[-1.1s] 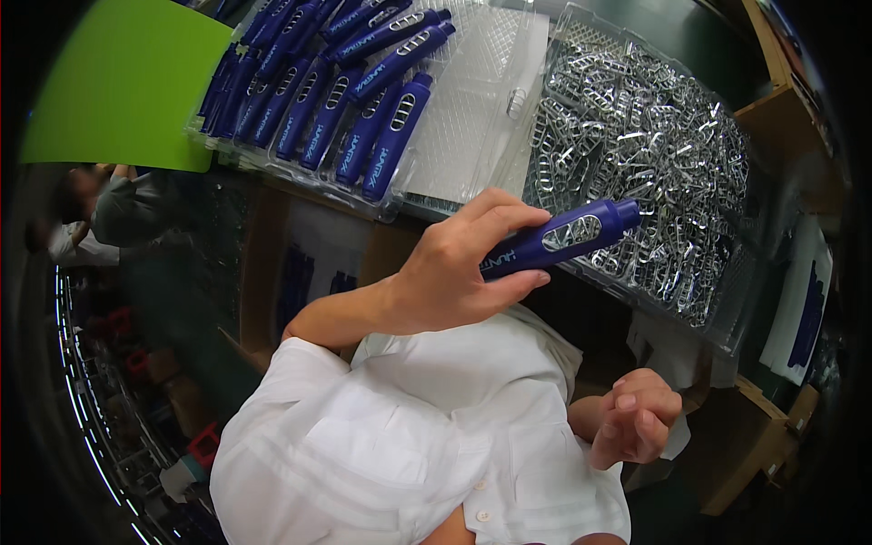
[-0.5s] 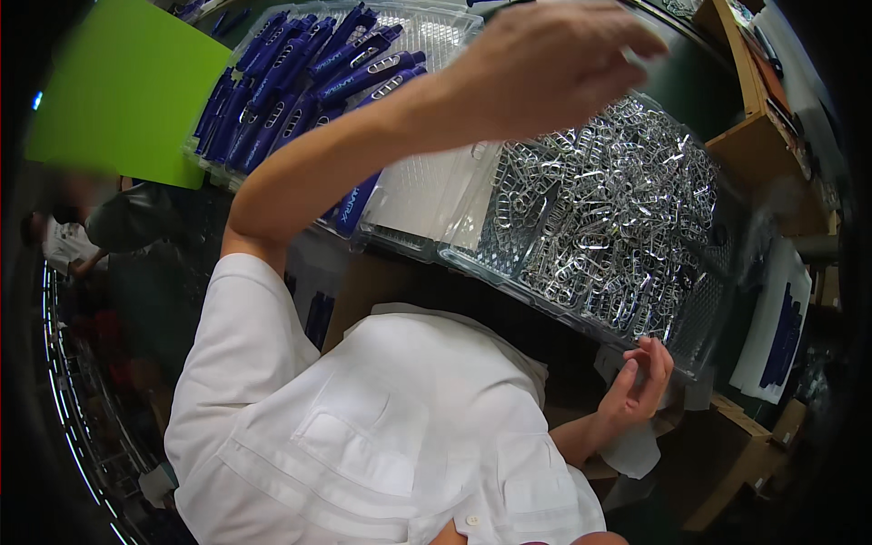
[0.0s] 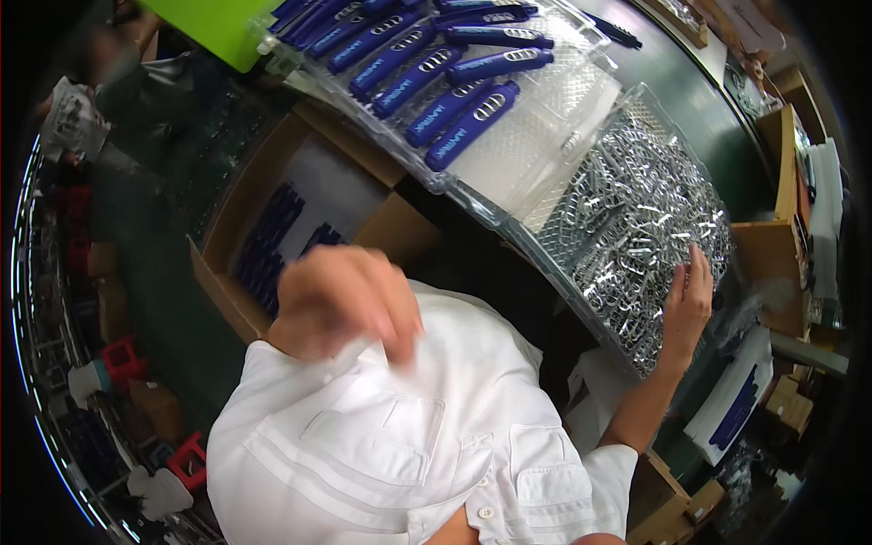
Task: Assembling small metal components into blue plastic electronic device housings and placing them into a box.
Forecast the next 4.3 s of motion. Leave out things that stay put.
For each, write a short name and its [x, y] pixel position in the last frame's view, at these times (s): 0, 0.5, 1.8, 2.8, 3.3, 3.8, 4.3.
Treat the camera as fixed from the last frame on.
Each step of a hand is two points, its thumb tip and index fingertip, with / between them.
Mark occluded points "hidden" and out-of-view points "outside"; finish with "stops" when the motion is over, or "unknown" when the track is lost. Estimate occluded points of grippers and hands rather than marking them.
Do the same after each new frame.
blue plastic housing: hidden [281, 198] [397, 226] [586, 296] [600, 306] [567, 294] [529, 268]
small chrome metal insert: hidden hidden hidden [623, 341] [601, 311] [559, 300] hidden
left hand: [348, 310]/[371, 345] [271, 187]/[273, 188] [375, 201]/[420, 204] [554, 312]/[585, 294] [559, 317]/[591, 304] [532, 311]/[556, 301] [485, 276]/[495, 275]
right hand: [685, 265]/[695, 244] [693, 244]/[697, 238] [676, 310]/[679, 307] [636, 345]/[652, 336] [621, 312]/[633, 310] [590, 297]/[595, 299] [557, 251]/[563, 228]

